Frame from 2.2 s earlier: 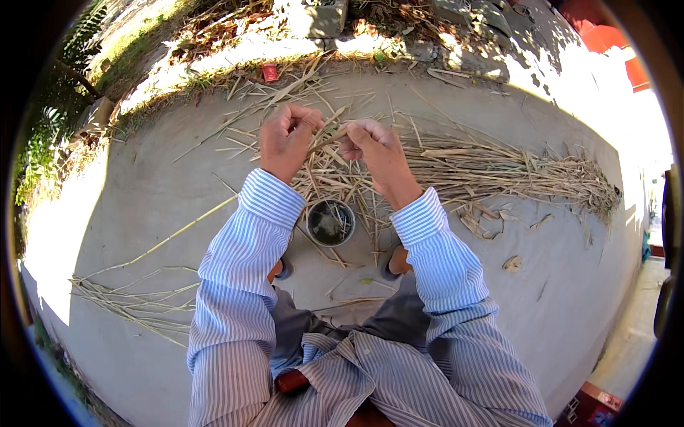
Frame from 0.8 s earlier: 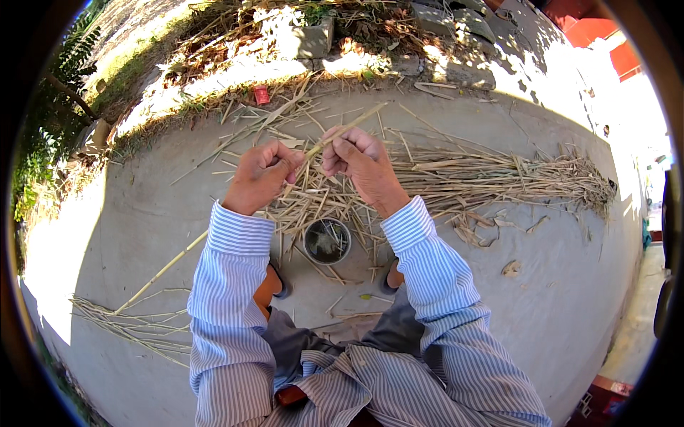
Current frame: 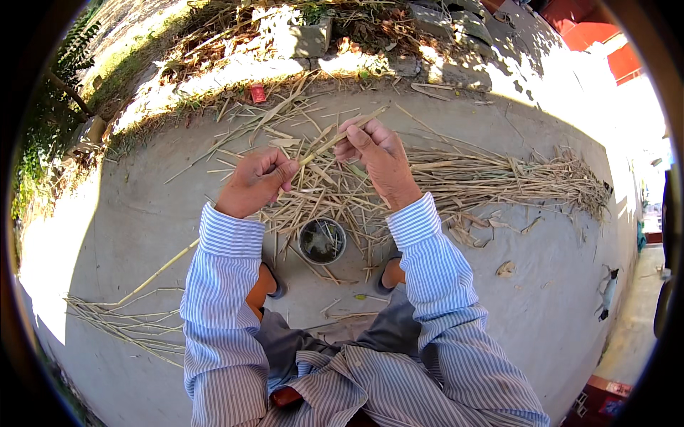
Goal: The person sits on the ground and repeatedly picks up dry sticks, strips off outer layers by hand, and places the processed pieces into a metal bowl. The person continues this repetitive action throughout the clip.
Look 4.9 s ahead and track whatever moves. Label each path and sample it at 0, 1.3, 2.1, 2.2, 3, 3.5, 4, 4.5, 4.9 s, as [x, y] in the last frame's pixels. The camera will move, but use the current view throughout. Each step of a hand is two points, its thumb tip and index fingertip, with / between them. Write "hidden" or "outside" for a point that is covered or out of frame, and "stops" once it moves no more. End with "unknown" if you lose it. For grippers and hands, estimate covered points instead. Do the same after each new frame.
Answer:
long pale reed stalk: [195, 244] [171, 236] hidden hidden hidden hidden hidden hidden hidden
left hand: [297, 164]/[289, 176] [250, 203]/[249, 192] [186, 341]/[184, 338] [201, 342]/[200, 338] [244, 133]/[247, 136] [324, 215]/[320, 214] [313, 248]/[319, 231] [315, 248]/[320, 244] [347, 232]/[346, 231]
right hand: [354, 128]/[342, 131] [372, 153]/[383, 142] [333, 204]/[339, 184] [335, 197]/[343, 175] [473, 221]/[468, 213] [508, 294]/[458, 253] [461, 224]/[457, 225] [453, 191]/[460, 194] [456, 187]/[455, 196]

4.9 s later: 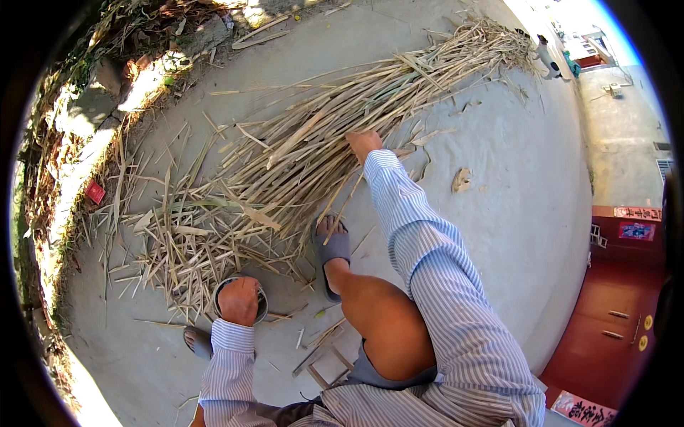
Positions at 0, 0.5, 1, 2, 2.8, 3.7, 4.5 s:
long dry reed stalk: [361, 144] [412, 134] [289, 146] [157, 279] [122, 307] [137, 288] [219, 169]
left hand: [255, 284]/[253, 284] [202, 291]/[177, 282] [158, 363]/[119, 365] [103, 355]/[95, 349] [114, 348]/[104, 347] [112, 335]/[97, 320] [112, 338]/[104, 342]
right hand: [354, 132]/[360, 143] [399, 122]/[400, 126] [265, 154]/[266, 153] [175, 219]/[189, 227] [155, 227]/[163, 224] [165, 212]/[183, 197] [161, 217]/[180, 202]

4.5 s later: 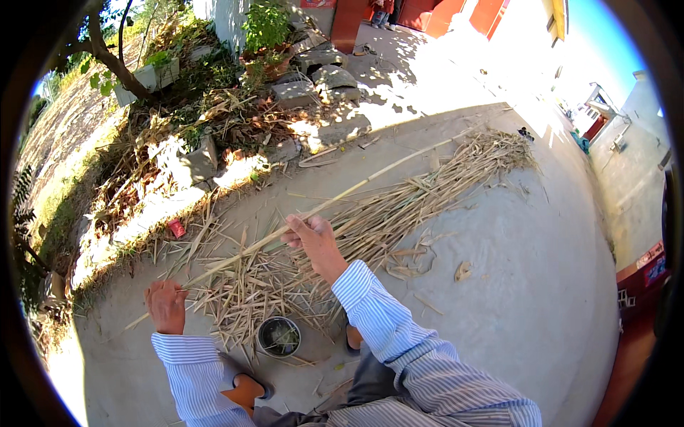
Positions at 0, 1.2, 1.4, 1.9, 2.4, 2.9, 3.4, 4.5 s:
long dry reed stalk: [310, 213] [266, 241] [262, 245] [266, 241] [276, 237] [267, 238] [253, 251] [253, 247]
left hand: [190, 293]/[183, 291] [218, 285]/[216, 283] [188, 273]/[189, 273] [222, 283]/[219, 281] [193, 270]/[180, 268] [216, 287]/[208, 280] [241, 274]/[233, 267] [187, 275]/[177, 274]
right hand: [286, 221]/[285, 227] [291, 217]/[287, 216] [294, 215]/[290, 214] [296, 210]/[295, 211] [298, 210]/[301, 217] [281, 222]/[279, 226] [255, 239]/[255, 241] [279, 219]/[276, 220]

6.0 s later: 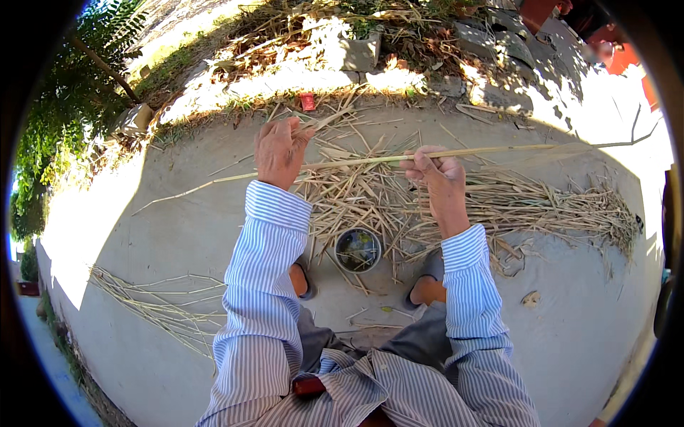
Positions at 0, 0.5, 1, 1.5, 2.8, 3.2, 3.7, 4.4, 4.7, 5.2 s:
long dry reed stalk: [385, 159] [401, 158] [414, 156] [409, 155] [382, 162] [379, 166] [362, 164] [358, 161] [370, 147] [381, 151]
left hand: [314, 131]/[306, 126] [322, 139]/[322, 141] [363, 170]/[358, 158] [339, 174]/[335, 162] [321, 179]/[313, 171] [355, 154]/[352, 152] [323, 163]/[311, 146] [314, 144]/[299, 133] [334, 158]/[330, 148] [368, 162]/[363, 153]
right hand: [421, 153]/[418, 152] [435, 152]/[432, 148] [423, 147]/[415, 150] [484, 146]/[472, 151] [465, 142]/[456, 147] [437, 146]/[431, 150] [454, 144]/[448, 146] [456, 139]/[448, 146] [452, 137]/[445, 141] [430, 151]/[424, 146]

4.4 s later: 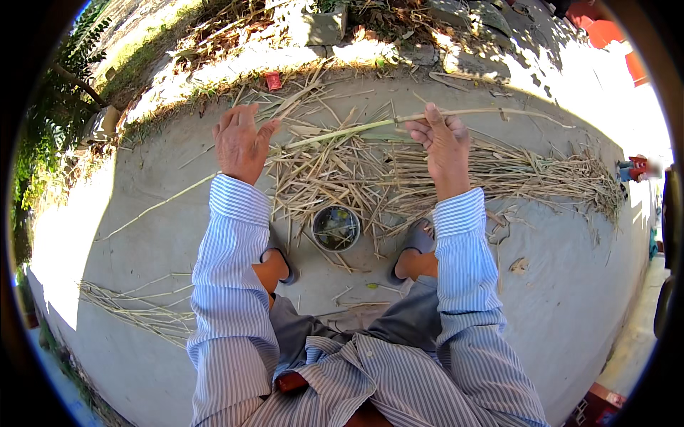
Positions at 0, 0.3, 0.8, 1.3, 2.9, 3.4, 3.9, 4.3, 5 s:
long dry reed stalk: [326, 136] [338, 119] [349, 122] [399, 119] [312, 143] [320, 133] [297, 160] [316, 163] [314, 155]
left hand: [278, 122]/[261, 113] [300, 135]/[295, 124] [336, 135]/[330, 126] [321, 128]/[316, 123] [321, 112]/[315, 106] [306, 138]/[299, 137] [361, 142]/[351, 137] [330, 119]/[323, 122] [302, 159]/[298, 158]
right hand: [431, 104]/[422, 112] [427, 102]/[419, 107] [402, 117]/[397, 113] [407, 117]/[401, 119] [398, 121]/[389, 121] [418, 114]/[410, 116] [397, 114]/[392, 116] [388, 121]/[386, 122] [395, 115]/[388, 123]

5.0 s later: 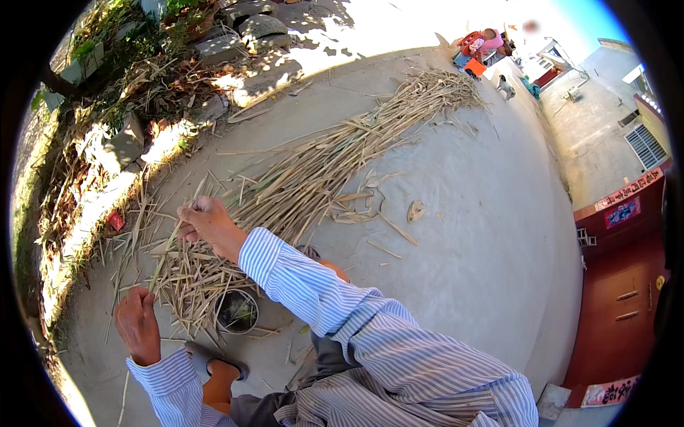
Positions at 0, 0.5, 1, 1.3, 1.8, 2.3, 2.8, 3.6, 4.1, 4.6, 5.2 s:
long dry reed stalk: [151, 288] [148, 305] [127, 362] outside hidden hidden hidden hidden hidden hidden hidden
dry reed stalk with husk: hidden hidden hidden hidden hidden hidden hidden [267, 197] [190, 227] [187, 233] [190, 239]
left hand: [147, 296]/[143, 298] [140, 327]/[137, 331] [131, 363]/[126, 368] [154, 414]/[149, 416] outside [97, 338]/[87, 338] [192, 259]/[196, 255] [219, 272]/[206, 253] [133, 287]/[128, 287] [159, 265]/[151, 260] [131, 249]/[125, 248]
right hand: [181, 208]/[184, 216] [195, 189]/[191, 204] [192, 193]/[192, 197] [183, 219]/[186, 217] [202, 186]/[198, 185] [312, 255]/[310, 260] [287, 214]/[291, 207] [260, 195]/[261, 197] [214, 201]/[211, 205] [194, 220]/[190, 226] [187, 235]/[182, 239]

